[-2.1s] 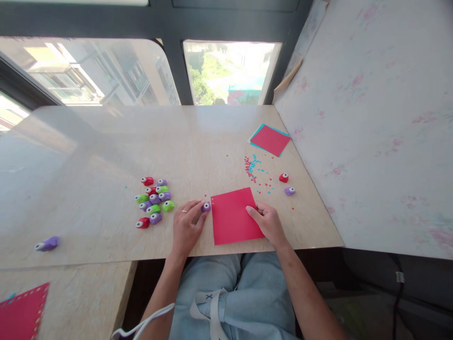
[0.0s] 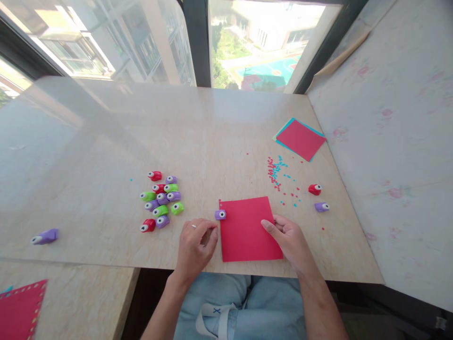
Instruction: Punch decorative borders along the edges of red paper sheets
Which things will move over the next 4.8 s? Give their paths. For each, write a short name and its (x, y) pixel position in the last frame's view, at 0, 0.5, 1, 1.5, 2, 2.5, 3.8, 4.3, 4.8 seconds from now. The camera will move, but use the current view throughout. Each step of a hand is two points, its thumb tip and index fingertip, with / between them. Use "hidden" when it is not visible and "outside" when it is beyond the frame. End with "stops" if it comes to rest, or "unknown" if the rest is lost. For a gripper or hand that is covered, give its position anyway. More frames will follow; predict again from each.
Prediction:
left hand: (215, 229)/(218, 230) (217, 225)/(217, 229) (216, 224)/(214, 230) (219, 209)/(212, 228) (226, 207)/(214, 232) (226, 211)/(213, 231) (227, 213)/(214, 235) (230, 212)/(213, 234) (220, 211)/(210, 221)

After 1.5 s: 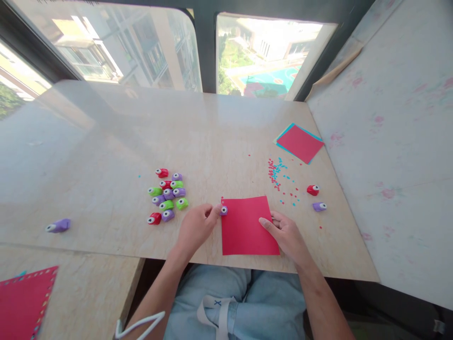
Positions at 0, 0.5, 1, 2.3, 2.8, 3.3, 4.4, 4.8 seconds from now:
purple craft punch: (223, 211) (223, 211) (223, 210) (223, 210) (224, 211) (223, 213) (177, 224) (151, 239)
left hand: (222, 204)/(214, 223) (228, 203)/(217, 226) (229, 207)/(215, 226) (229, 209)/(217, 229) (232, 207)/(215, 228) (223, 206)/(213, 215) (182, 231)/(174, 220) (156, 241)/(153, 234)
right hand: (260, 218)/(256, 215) (261, 218)/(257, 215) (261, 218)/(256, 216) (261, 219)/(257, 214) (262, 219)/(258, 214) (264, 219)/(261, 219) (272, 222)/(269, 224) (271, 222)/(270, 226)

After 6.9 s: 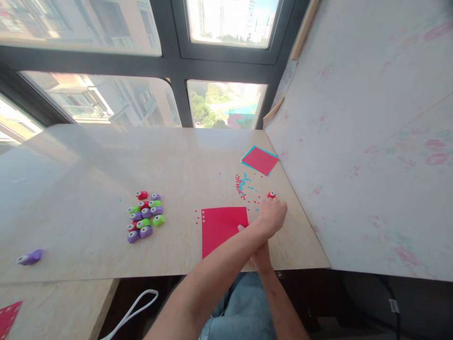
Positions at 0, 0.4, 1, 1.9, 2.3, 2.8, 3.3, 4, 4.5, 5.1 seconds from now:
purple craft punch: hidden hidden (256, 198) (181, 228) (185, 232) (187, 233) (189, 232) (189, 232) (192, 231) (194, 231)
left hand: (277, 212)/(281, 212) (276, 213)/(280, 211) (259, 205)/(258, 190) (190, 229)/(186, 223) (191, 231)/(190, 226) (195, 230)/(194, 226) (191, 237)/(193, 225) (191, 235)/(192, 230) (194, 234)/(194, 230) (196, 234)/(198, 228)

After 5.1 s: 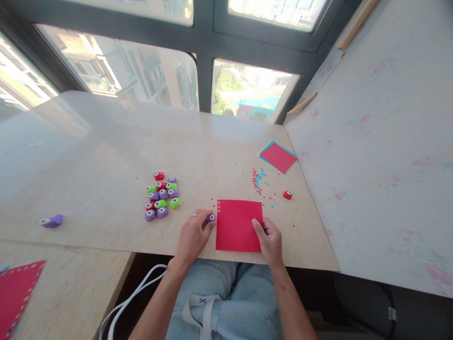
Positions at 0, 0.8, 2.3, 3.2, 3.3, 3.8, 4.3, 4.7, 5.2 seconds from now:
right hand: (254, 221)/(256, 231) (255, 221)/(255, 229) (256, 220)/(258, 230) (255, 220)/(258, 230) (255, 220)/(256, 229) (252, 220)/(250, 224) (249, 218)/(247, 223) stops

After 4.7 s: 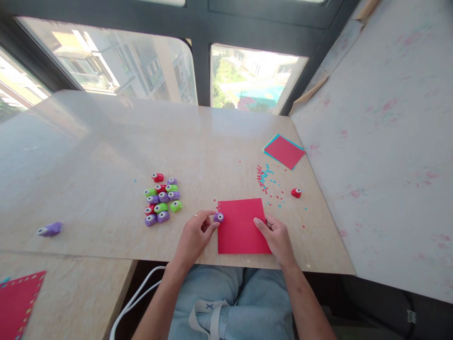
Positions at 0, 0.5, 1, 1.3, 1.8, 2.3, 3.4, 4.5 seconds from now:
purple craft punch: (219, 217) (219, 214) (219, 214) (220, 213) (219, 212) (221, 212) (220, 213) (180, 215)
left hand: (217, 222)/(217, 215) (217, 220)/(218, 214) (218, 219)/(219, 211) (218, 218)/(220, 210) (212, 207)/(207, 213) (224, 206)/(209, 217) (217, 215)/(218, 223) (222, 203)/(206, 226)

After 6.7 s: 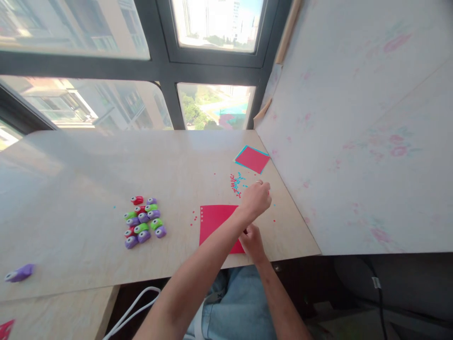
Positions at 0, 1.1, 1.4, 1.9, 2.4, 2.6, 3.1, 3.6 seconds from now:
red paper sheet: (218, 225) (224, 233) (220, 233) (220, 233) (222, 232) stops
red craft punch: hidden (210, 220) (182, 240) (185, 237) (189, 233) (190, 232) (195, 229) (196, 228)
left hand: (266, 195)/(268, 193) (212, 222)/(212, 220) (186, 241)/(180, 241) (192, 242)/(188, 235) (191, 233)/(191, 227) (191, 231)/(190, 227) (192, 224)/(195, 221) (193, 226)/(196, 221)
right hand: (237, 227)/(242, 236) (233, 226)/(234, 233) (231, 227)/(238, 236) (232, 226)/(235, 233) (234, 226)/(236, 233) (234, 226)/(236, 232) (236, 225)/(235, 227) (236, 224)/(234, 226)

